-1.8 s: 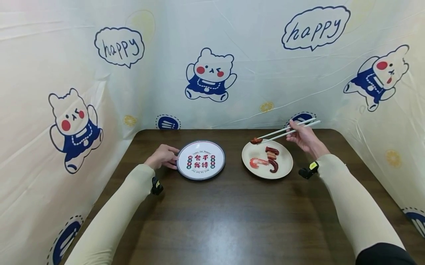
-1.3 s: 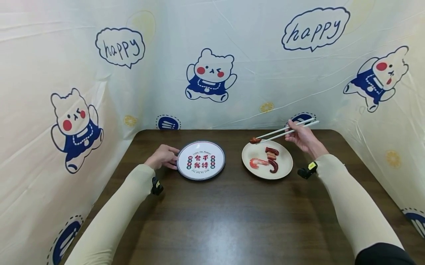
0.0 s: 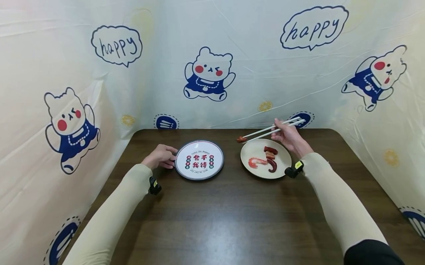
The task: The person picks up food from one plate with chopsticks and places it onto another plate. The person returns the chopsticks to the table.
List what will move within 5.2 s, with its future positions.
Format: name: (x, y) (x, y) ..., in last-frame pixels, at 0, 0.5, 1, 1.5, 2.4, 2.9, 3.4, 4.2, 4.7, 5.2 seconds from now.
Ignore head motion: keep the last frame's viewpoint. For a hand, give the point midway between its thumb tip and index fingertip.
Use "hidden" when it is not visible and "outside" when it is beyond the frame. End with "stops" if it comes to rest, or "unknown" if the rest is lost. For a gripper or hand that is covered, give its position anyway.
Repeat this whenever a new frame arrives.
pair of pale chopsticks: (274, 129) (267, 129) (262, 130) (254, 132) (240, 134) (236, 135) (231, 136) (225, 138) (222, 139) (221, 139)
round orange-brown food piece: (242, 139) (236, 139) (231, 140) (226, 143) (213, 147) (209, 149) (204, 150) (197, 152) (195, 153) (194, 153)
right hand: (269, 123) (263, 122) (258, 123) (251, 124) (236, 126) (232, 128) (226, 129) (218, 132) stops

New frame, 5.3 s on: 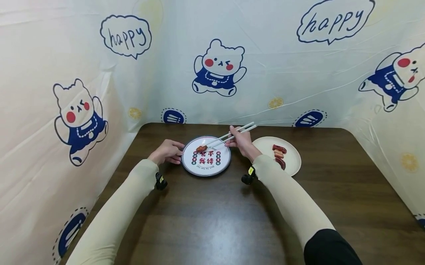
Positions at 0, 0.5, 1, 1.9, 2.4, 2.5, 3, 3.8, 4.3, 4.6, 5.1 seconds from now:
pair of pale chopsticks: (230, 136) (229, 136) (230, 135) (231, 134) (234, 132) (235, 132) (238, 130) (242, 131) (246, 129) (249, 128) (255, 127)
right hand: (223, 129) (222, 129) (224, 129) (224, 126) (228, 124) (229, 124) (232, 123) (236, 123) (238, 122) (241, 121) (247, 120)

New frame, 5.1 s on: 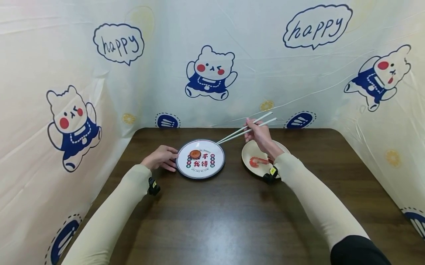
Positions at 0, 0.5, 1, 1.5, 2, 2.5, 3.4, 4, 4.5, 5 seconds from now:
pair of pale chopsticks: (246, 129) (252, 127) (261, 127) (267, 126) (276, 127) (283, 127) (296, 129) (304, 130) stops
right hand: (239, 122) (246, 119) (255, 119) (262, 119) (269, 120) (277, 121) (288, 123) (292, 125) stops

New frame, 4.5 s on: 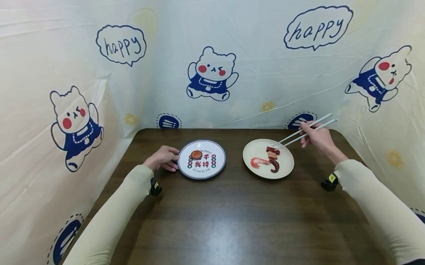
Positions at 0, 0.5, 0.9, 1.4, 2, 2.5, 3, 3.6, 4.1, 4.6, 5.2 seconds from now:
pair of pale chopsticks: (305, 132) (304, 133) (301, 134) (295, 133) (291, 133) (292, 133) (293, 135) (291, 132) (290, 131) (287, 131) (282, 129)
dark red meat piece: (273, 150) (273, 150) (272, 150) (266, 149) (266, 149) (266, 149) (265, 149) (260, 143) (259, 142) (257, 142) (252, 143)
right hand: (295, 127) (293, 128) (291, 127) (283, 128) (281, 127) (281, 127) (285, 127) (286, 125) (285, 124) (281, 124) (277, 123)

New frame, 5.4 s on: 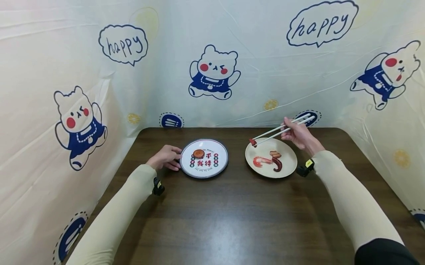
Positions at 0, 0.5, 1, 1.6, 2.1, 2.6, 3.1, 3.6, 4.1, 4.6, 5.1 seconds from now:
pair of pale chopsticks: (284, 128) (279, 128) (274, 128) (268, 129) (263, 131) (256, 132) (250, 132) (246, 132) (241, 133) (239, 133) (235, 134)
dark red meat piece: (253, 142) (249, 143) (244, 142) (238, 143) (235, 145) (227, 146) (223, 146) (219, 147) (214, 148) (212, 149) (210, 151)
right hand: (278, 122) (274, 122) (268, 122) (262, 121) (257, 123) (250, 124) (245, 124) (239, 125) (234, 126) (232, 126) (228, 127)

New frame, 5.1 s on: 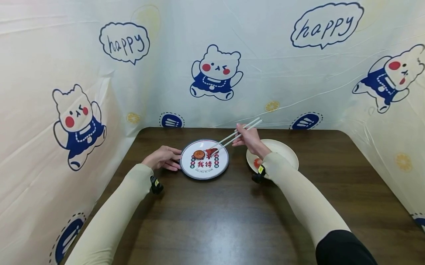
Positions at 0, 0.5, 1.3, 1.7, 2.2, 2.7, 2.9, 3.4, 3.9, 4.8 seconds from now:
pair of pale chopsticks: (236, 135) (235, 136) (234, 136) (234, 136) (239, 133) (244, 132) (247, 131) (251, 130) (257, 129) (271, 130)
right hand: (230, 128) (228, 128) (227, 128) (228, 128) (233, 126) (238, 124) (240, 124) (244, 123) (251, 122) (264, 123)

